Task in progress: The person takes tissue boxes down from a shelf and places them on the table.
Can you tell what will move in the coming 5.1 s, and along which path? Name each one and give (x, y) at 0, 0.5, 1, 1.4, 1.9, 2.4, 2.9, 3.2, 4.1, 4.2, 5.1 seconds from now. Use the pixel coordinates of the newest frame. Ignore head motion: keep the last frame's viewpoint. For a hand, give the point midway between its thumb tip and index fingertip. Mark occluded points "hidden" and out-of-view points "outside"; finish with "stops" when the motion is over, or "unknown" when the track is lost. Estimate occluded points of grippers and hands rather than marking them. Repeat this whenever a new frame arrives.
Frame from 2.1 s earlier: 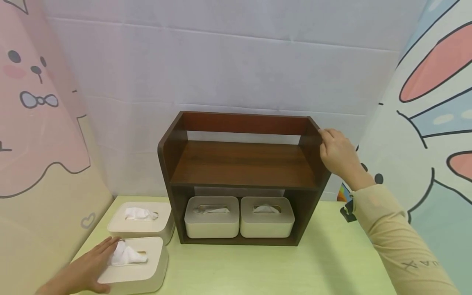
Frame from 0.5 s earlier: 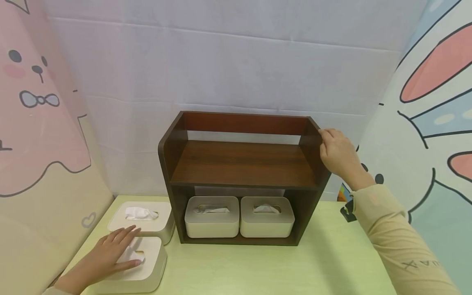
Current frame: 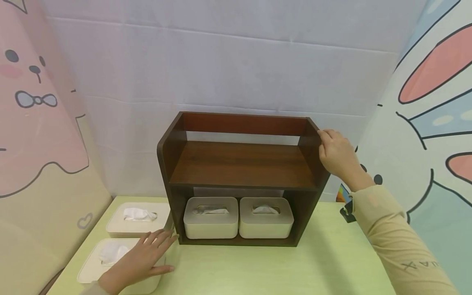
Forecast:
cream tissue box: (211, 217) (211, 217) (211, 217) (211, 217) (211, 218) (211, 218) (212, 218) (212, 219) (212, 222) (212, 222) (210, 241)
left hand: (174, 252) (206, 243) (214, 219) (216, 211) (217, 214) (216, 215) (216, 215) (216, 216) (216, 220) (216, 220) (214, 239)

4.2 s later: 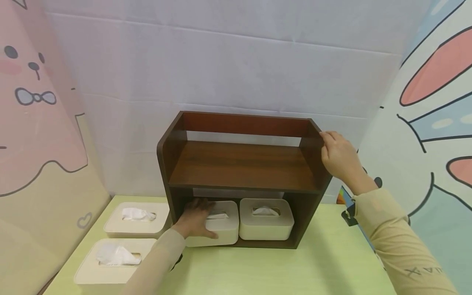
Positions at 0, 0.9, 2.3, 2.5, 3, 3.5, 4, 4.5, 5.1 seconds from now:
cream tissue box: (211, 222) (209, 241) (207, 268) stops
left hand: (215, 220) (213, 239) (211, 268) (210, 269) (210, 269) (216, 264) (232, 247) (245, 227) (255, 213)

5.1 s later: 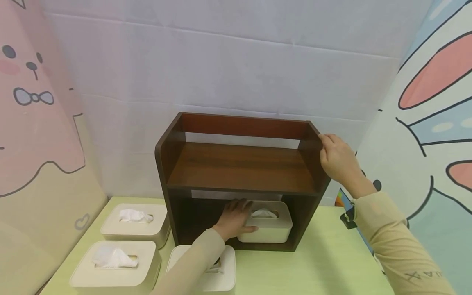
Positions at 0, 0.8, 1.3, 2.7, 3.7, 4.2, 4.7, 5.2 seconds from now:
cream tissue box: (265, 221) (264, 221) (264, 221) (264, 225) (269, 233) (274, 250) (280, 263) (280, 270)
left hand: (254, 215) (259, 217) (259, 220) (260, 224) (265, 233) (269, 249) (275, 262) (276, 272)

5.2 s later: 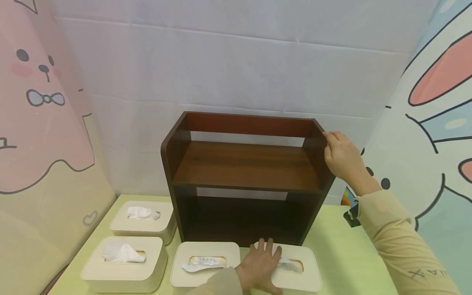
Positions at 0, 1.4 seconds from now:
left hand: (280, 272) (264, 252)

